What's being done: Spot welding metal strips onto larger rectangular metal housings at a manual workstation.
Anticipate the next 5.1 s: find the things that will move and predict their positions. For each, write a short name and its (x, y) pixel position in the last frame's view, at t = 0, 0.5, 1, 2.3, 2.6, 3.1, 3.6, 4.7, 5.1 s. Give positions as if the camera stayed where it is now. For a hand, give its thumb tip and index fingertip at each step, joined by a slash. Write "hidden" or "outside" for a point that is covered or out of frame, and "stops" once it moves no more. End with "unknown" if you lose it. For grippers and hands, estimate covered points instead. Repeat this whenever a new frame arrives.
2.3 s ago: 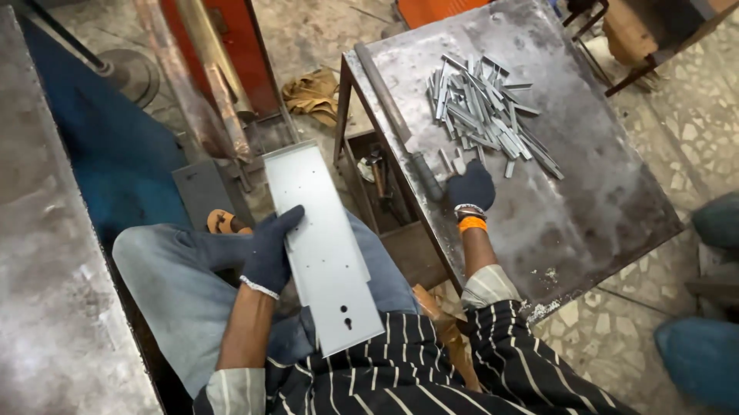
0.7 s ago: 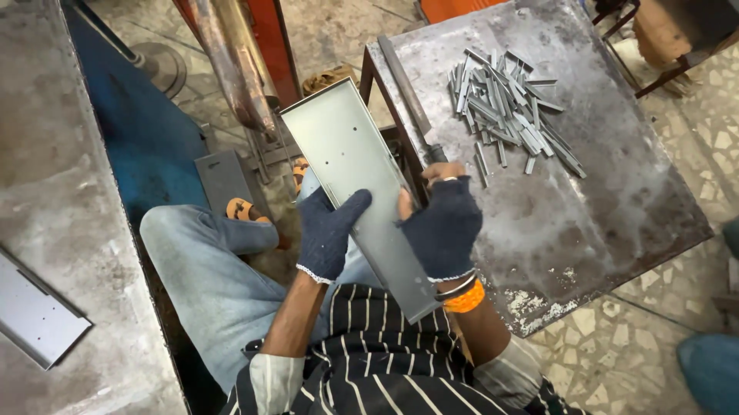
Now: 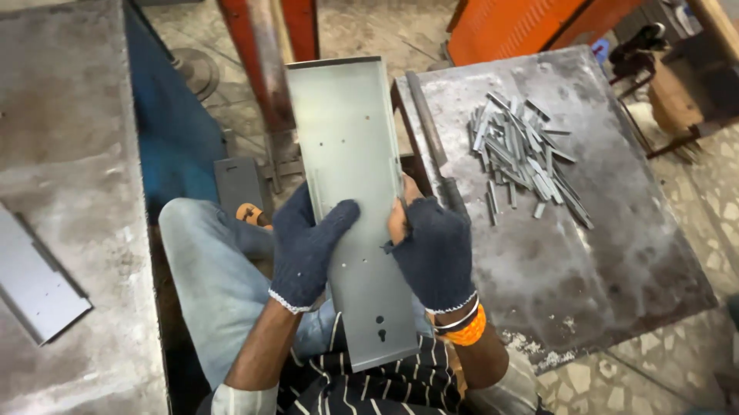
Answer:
grey rectangular metal housing: (356, 213) (309, 214) (286, 211) (281, 158) (289, 185) (184, 232) outside outside outside
grey rectangular metal housing: (29, 274) (29, 274) (29, 274) (29, 274) (29, 274) (29, 274) (29, 274) (101, 277) (125, 313)
short flat metal spacer: (402, 190) (356, 190) (334, 185) hidden hidden hidden (195, 319) (243, 293) (252, 286)
thin metal strip: (396, 171) (347, 169) (323, 165) hidden hidden hidden hidden hidden hidden
left hand: (351, 205)/(346, 187) (306, 204)/(302, 187) (284, 193)/(279, 172) (276, 137)/(275, 123) (287, 167)/(286, 153) (187, 222)/(169, 210) outside (109, 285)/(108, 297) (128, 327)/(87, 346)
right hand: (401, 208)/(399, 172) (351, 200)/(362, 207) (324, 188)/(338, 192) (333, 191)/(343, 194) (344, 222)/(345, 211) (263, 235)/(286, 233) (202, 319)/(196, 309) (246, 296)/(244, 290) (256, 286)/(252, 283)

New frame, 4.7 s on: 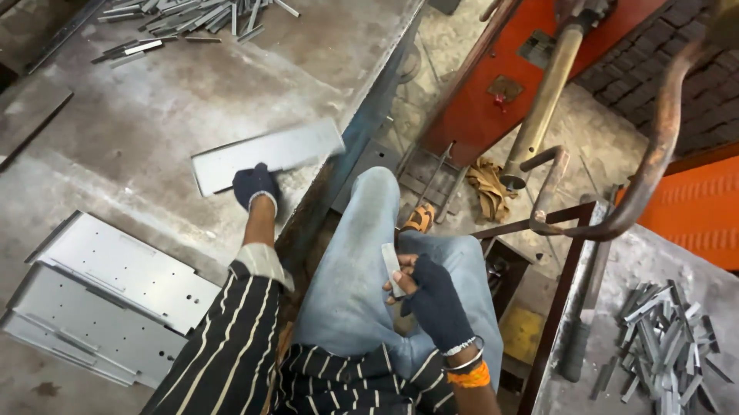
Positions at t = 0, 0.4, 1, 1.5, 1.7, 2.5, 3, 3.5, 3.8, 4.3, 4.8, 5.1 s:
grey rectangular metal housing: (268, 156) (269, 197) (277, 181) (468, 236) (509, 281) (539, 280) (567, 297) (594, 301) (616, 303) (655, 315) (663, 295) (661, 293)
short flat metal spacer: (393, 267) (404, 269) (508, 286) (517, 291) (521, 293) (539, 304) (549, 288) (586, 284) (599, 283) (614, 273) (620, 269) hidden
thin metal strip: hidden hidden hidden hidden (621, 367) (567, 289) (590, 287) (614, 284) (633, 282) (654, 267) (657, 256) (646, 256)
left hand: (262, 163)/(253, 171) (254, 205)/(225, 198) (266, 167)/(232, 131) (447, 215)/(447, 191) (486, 252)/(484, 229) (498, 273)/(498, 261) (514, 278)/(510, 270) (521, 279)/(508, 267) (523, 275)/(509, 259) (558, 262)/(552, 229) (566, 248)/(565, 221) (563, 248)/(561, 219)
right hand: (397, 273)/(391, 265) (410, 273)/(401, 265) (512, 295)/(503, 286) (639, 371)/(638, 383) (627, 380)/(634, 395) (524, 306)/(544, 302) (549, 300)/(556, 291) (577, 297)/(594, 271) (588, 295)/(608, 266) (598, 276)/(605, 284) (603, 266)/(612, 278) (596, 264)/(606, 279)

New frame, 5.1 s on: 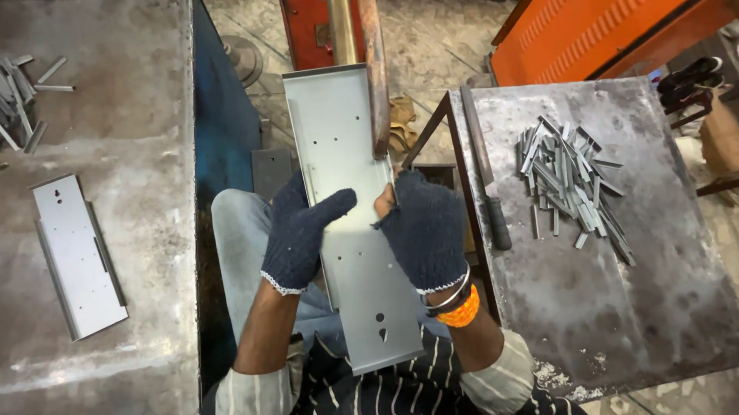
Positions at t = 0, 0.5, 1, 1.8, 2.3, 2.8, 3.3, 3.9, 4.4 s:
grey rectangular metal housing: (352, 219) (356, 216) (357, 174) (332, 194) (166, 318) outside stops
grey rectangular metal housing: (80, 256) (80, 256) (80, 256) (80, 256) (80, 256) (80, 256) (98, 259) (156, 258) (261, 219)
short flat metal spacer: hidden hidden hidden hidden (265, 275) (257, 285) (279, 267) (312, 254) (339, 251)
thin metal strip: (387, 173) (389, 158) hidden hidden hidden hidden hidden hidden hidden
left hand: (348, 199)/(343, 172) (352, 193)/(346, 169) (346, 133)/(347, 117) (331, 164)/(333, 148) (160, 305)/(149, 299) (75, 372)/(50, 372) (135, 246)/(143, 254) (146, 269)/(96, 287) (196, 217)/(198, 208)
right hand: (382, 195)/(395, 203) (382, 190)/(396, 196) (393, 198)/(406, 198) (379, 204)/(400, 217) (278, 279)/(287, 276) (268, 287)/(272, 286) (284, 270)/(290, 270) (321, 257)/(321, 255) (489, 225)/(496, 222)

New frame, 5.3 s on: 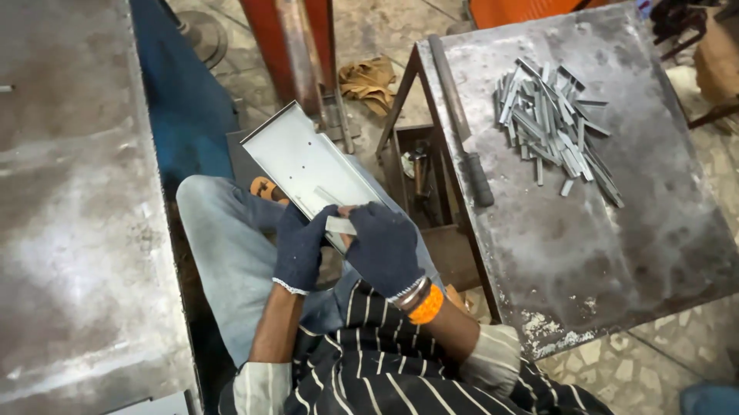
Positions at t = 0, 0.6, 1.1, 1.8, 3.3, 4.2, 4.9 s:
grey rectangular metal housing: (327, 196) (308, 219) (297, 230) (279, 231) (292, 196) (280, 135) (291, 186)
short flat metal spacer: (341, 226) (329, 216) (323, 222) (338, 193) (352, 161) hidden hidden
thin metal strip: (328, 197) hidden hidden (330, 180) (341, 137) hidden hidden
left hand: (328, 210)/(327, 201) (327, 221)/(325, 210) (321, 227)/(318, 216) (304, 230)/(298, 213) (304, 175)/(298, 148) (292, 112)/(286, 85) (296, 145)/(289, 115)
right hand: (342, 229)/(345, 214) (336, 224)/(334, 212) (337, 232)/(330, 215) (341, 210)/(336, 180) (341, 163)/(359, 171) (349, 163)/(366, 161) (351, 221)/(350, 199)

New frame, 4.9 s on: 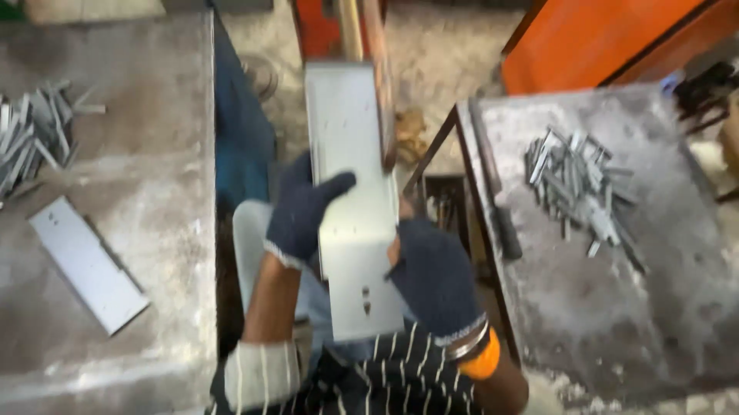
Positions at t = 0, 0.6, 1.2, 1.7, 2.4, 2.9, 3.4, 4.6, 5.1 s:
grey rectangular metal housing: (356, 202) (244, 242) outside outside stops
grey rectangular metal housing: (89, 265) (89, 265) (89, 265) (65, 259) (167, 267) (163, 204) (364, 249) (456, 227) (450, 228)
short flat metal spacer: hidden hidden (243, 302) (273, 279) (282, 274) (311, 224) (420, 215) hidden (469, 206)
left hand: (349, 169)/(345, 142) (248, 216)/(212, 186) (78, 409)/outside (123, 245)/(122, 247) (145, 277)/(110, 289) (137, 210)/(139, 208) (349, 218)/(351, 210) (443, 211)/(441, 214) (442, 225)/(443, 214)
right hand: (392, 242)/(394, 221) (308, 245)/(327, 247) (248, 310)/(261, 299) (278, 288)/(290, 280) (287, 281)/(299, 276) (313, 233)/(320, 230) (422, 219)/(421, 215) (476, 219)/(486, 221) (473, 214)/(475, 212)

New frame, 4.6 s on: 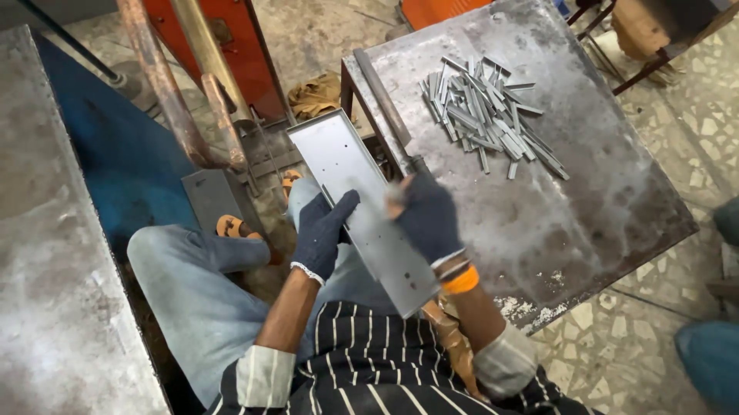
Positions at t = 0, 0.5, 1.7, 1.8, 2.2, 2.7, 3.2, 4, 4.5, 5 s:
grey rectangular metal housing: (364, 213) (352, 221) (253, 249) (224, 260) (154, 270) (142, 269) (150, 251) (139, 217) (97, 274) outside
short flat metal spacer: hidden (364, 191) (333, 219) (313, 217) (264, 206) hidden hidden hidden hidden (161, 323)
thin metal strip: hidden hidden (312, 185) (292, 190) (243, 183) (238, 183) (227, 170) hidden hidden hidden
left hand: (352, 198)/(355, 199) (354, 212)/(355, 199) (275, 220)/(267, 200) (255, 220)/(244, 202) (205, 218)/(185, 195) (201, 219)/(181, 194) (193, 196)/(175, 168) (184, 169)/(172, 141) (173, 214)/(149, 182) outside
right hand: (390, 195)/(401, 194) (370, 199)/(372, 196) (327, 219)/(313, 178) (306, 221)/(294, 186) (253, 212)/(259, 199) (248, 212)/(264, 219) (246, 202)/(265, 197) (267, 222)/(270, 214) (228, 223)/(254, 223) (172, 327)/(179, 320)

